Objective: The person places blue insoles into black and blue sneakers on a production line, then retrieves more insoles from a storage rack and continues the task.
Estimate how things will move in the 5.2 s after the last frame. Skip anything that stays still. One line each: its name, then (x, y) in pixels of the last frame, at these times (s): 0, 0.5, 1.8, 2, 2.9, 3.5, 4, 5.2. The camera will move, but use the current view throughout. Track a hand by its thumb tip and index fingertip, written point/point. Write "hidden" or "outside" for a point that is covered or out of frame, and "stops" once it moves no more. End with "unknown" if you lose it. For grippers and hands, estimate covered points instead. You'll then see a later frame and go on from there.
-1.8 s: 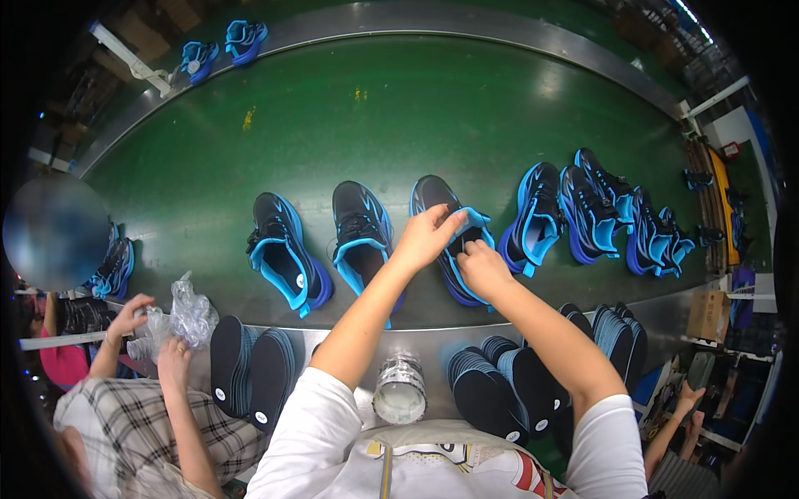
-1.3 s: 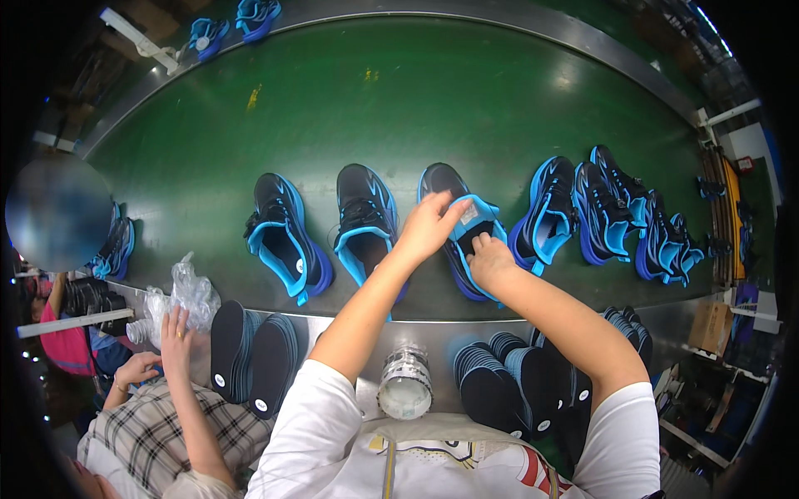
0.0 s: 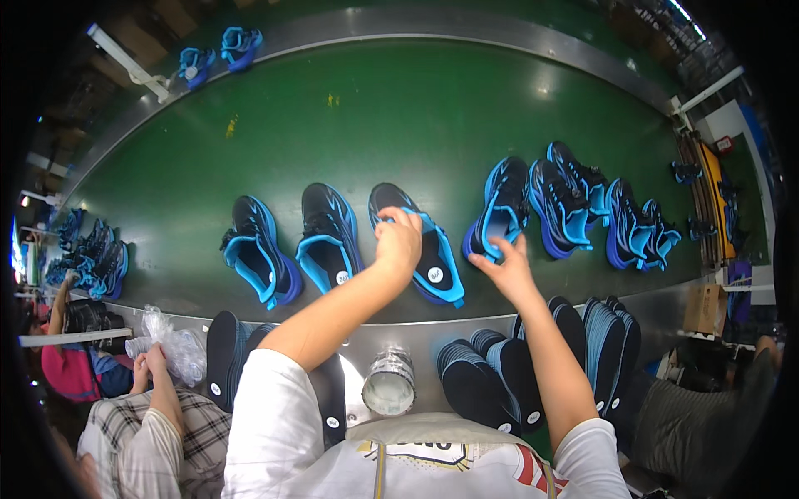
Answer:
black and blue sneaker: (416, 243) (408, 245) (397, 245) stops
black and blue sneaker: (499, 210) (463, 232) (463, 232) (463, 232) (465, 231) (467, 241) (473, 243) (476, 247)
black and blue insole: (431, 262) (420, 261) hidden hidden (402, 262) stops
black and blue insole: hidden hidden (612, 288) (581, 272) (481, 243) (481, 251) (483, 250) (485, 263)
left hand: (404, 234)/(396, 216) (399, 234)/(395, 218) (481, 202)/(477, 215) (495, 229)/(481, 203) (484, 215)/(480, 219) (484, 213)/(482, 217) (481, 214)/(478, 216) (484, 223)/(482, 207)
right hand: (478, 257)/(495, 239) (565, 319)/(569, 308) (614, 317)/(612, 308) (596, 292)/(591, 291) (489, 268)/(491, 265) (500, 275)/(501, 271) (492, 263)/(492, 256) (489, 302)/(504, 299)

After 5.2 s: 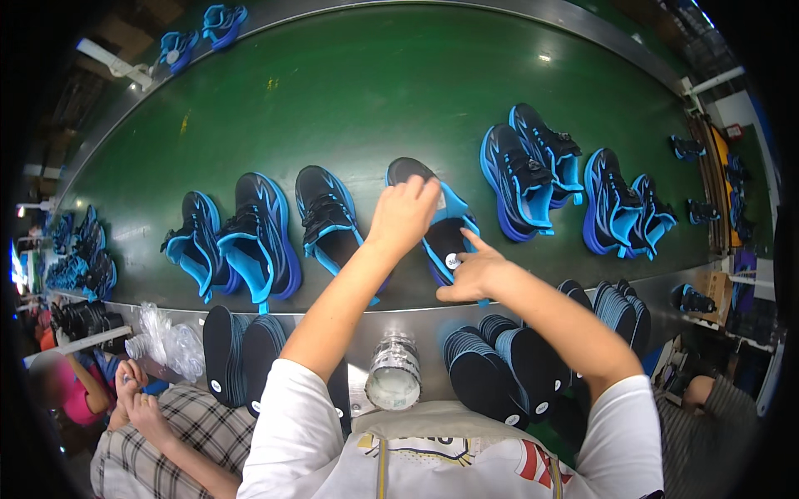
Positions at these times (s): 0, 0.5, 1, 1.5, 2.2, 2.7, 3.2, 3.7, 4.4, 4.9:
black and blue sneaker: (437, 227) (431, 230) (414, 219) stops
black and blue sneaker: (514, 185) (514, 185) (514, 185) (533, 196) (507, 215) (507, 215) (507, 215) (507, 215) (511, 208) (514, 219)
black and blue insole: (448, 245) (448, 253) (425, 236) stops
black and blue insole: hidden hidden hidden hidden (531, 397) (531, 397) (540, 393) (577, 387) (643, 297) (549, 229)
clear jar: (395, 372) (395, 372) (395, 372) (395, 372) (395, 372) (433, 357) (447, 363) (484, 374) (520, 383) (520, 383)
left hand: (436, 203)/(432, 185) (430, 229)/(417, 221) (394, 206)/(391, 199) (398, 207)/(386, 205) (431, 383)/(413, 388) (455, 383)/(463, 364) (464, 386)/(459, 368) (509, 398)/(525, 358) (510, 223)/(512, 184) (521, 180)/(503, 197)
right hand: (442, 291)/(467, 285) (472, 306)/(482, 303) (516, 248)/(548, 216) (562, 203)/(558, 191) (543, 339)/(550, 321) (519, 412)/(542, 389) (533, 408)/(563, 383) (572, 389)/(575, 362) (623, 312)/(625, 307) (547, 245)/(548, 246)

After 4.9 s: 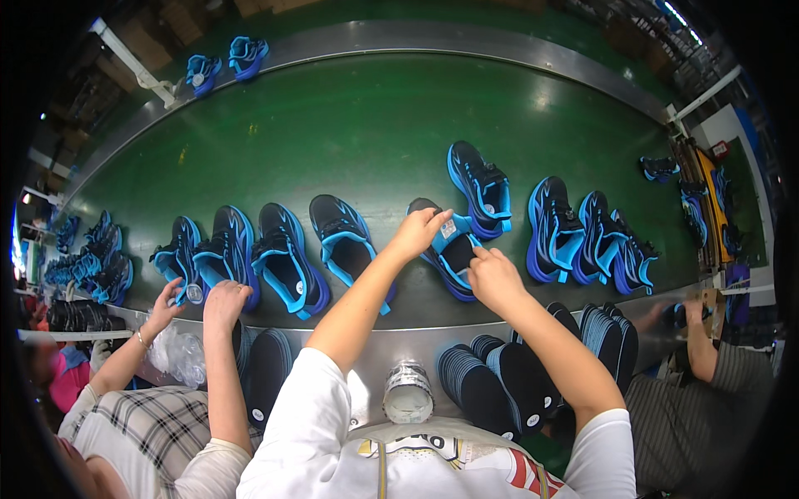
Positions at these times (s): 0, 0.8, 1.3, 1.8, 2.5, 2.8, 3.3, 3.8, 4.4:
left hand: (448, 213)/(435, 230) (452, 227)/(445, 233) (452, 235)/(447, 222) (463, 237)/(460, 222) (471, 236)/(464, 225) (467, 234)/(459, 223) (484, 248)/(478, 233) stops
right hand: (473, 272)/(476, 273) (463, 270)/(464, 268) (466, 274)/(476, 267) (476, 282)/(477, 279) (463, 273)/(464, 266) (467, 281)/(459, 270) (444, 270)/(439, 256) stops

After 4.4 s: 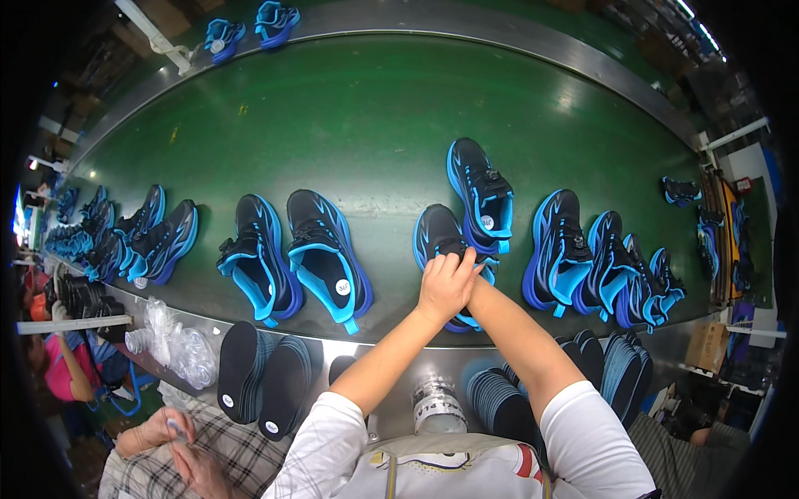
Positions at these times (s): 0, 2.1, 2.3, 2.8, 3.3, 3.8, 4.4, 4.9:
black and blue sneaker: (481, 195) (481, 195) (481, 195) (481, 195) (482, 199) (470, 212) (459, 223) (459, 223)
left hand: (477, 268)/(473, 248) (452, 266)/(451, 238) (444, 263)/(450, 246) (409, 184)/(410, 179) (480, 165)/(471, 153) (462, 189)/(468, 179) (566, 252)/(567, 218) (561, 255)/(566, 216)
right hand: (432, 281)/(430, 267) (444, 332)/(460, 293) (446, 330)/(460, 309) (533, 368)/(541, 341) (557, 437)/(582, 415) (591, 429)/(622, 411) (583, 416)/(606, 383) (595, 409)/(613, 383)

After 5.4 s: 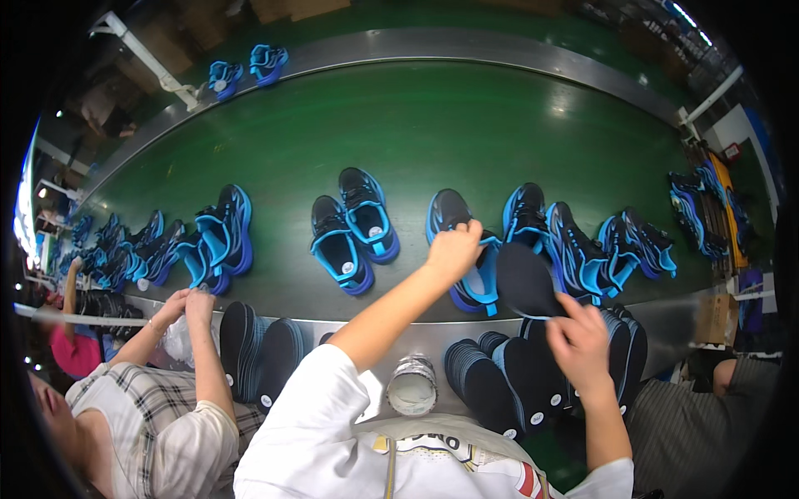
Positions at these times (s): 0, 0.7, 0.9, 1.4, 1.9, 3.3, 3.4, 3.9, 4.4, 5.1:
black and blue sneaker: (524, 222) (524, 222) (524, 222) (524, 222) (524, 222) (524, 222) (524, 222) (524, 222) (521, 237) (525, 249)
black and blue insole: (531, 287) (471, 260) (473, 257) (471, 258) (475, 257) (464, 265) stops
black and blue insole: hidden hidden hidden hidden hidden (594, 345) (594, 345) (594, 345) (604, 345) (580, 300)
left hand: (478, 243)/(469, 228) (470, 233)/(463, 225) (474, 231)/(464, 222) (470, 231)/(465, 225) (469, 232)/(458, 208) (453, 252)/(449, 249) (447, 257)/(443, 256) (418, 248)/(417, 243) (526, 234)/(534, 207) (531, 211)/(512, 221)
right hand: (558, 325)/(561, 323) (469, 278)/(482, 269) (474, 284)/(483, 280) (468, 276)/(470, 276) (470, 288)/(474, 286) (585, 298)/(605, 276) (590, 285)/(608, 262) (606, 341)/(615, 325) (608, 382)/(622, 376) (593, 298)/(590, 303)

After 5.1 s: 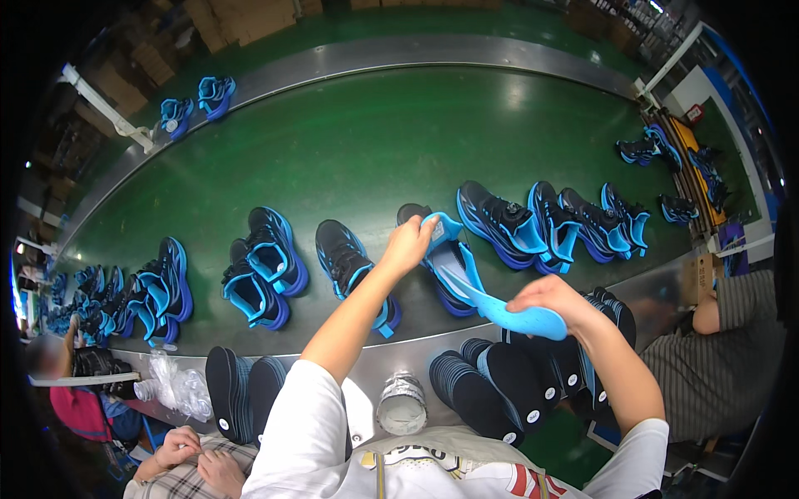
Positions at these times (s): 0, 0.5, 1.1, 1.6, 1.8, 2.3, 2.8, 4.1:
black and blue sneaker: (441, 258) (440, 256) (439, 258) (441, 262) (444, 263) (434, 256) (435, 258) (426, 244)
black and blue insole: (502, 308) (452, 267) (448, 265) (447, 268) (450, 269) (449, 274) (441, 273) (445, 257)
left hand: (437, 219)/(422, 232) (435, 224)/(426, 239) (432, 228)/(426, 237) (430, 229)/(424, 234) (434, 231)/(418, 220) (441, 251)/(427, 240) (419, 251)/(413, 245) (508, 212)/(494, 196)
right hand: (511, 306)/(511, 311) (459, 293)/(470, 283) (453, 282)/(455, 279) (467, 294)/(461, 285) (462, 292)/(459, 289) (465, 314)/(462, 297) (454, 325)/(454, 315) (577, 404)/(584, 377)

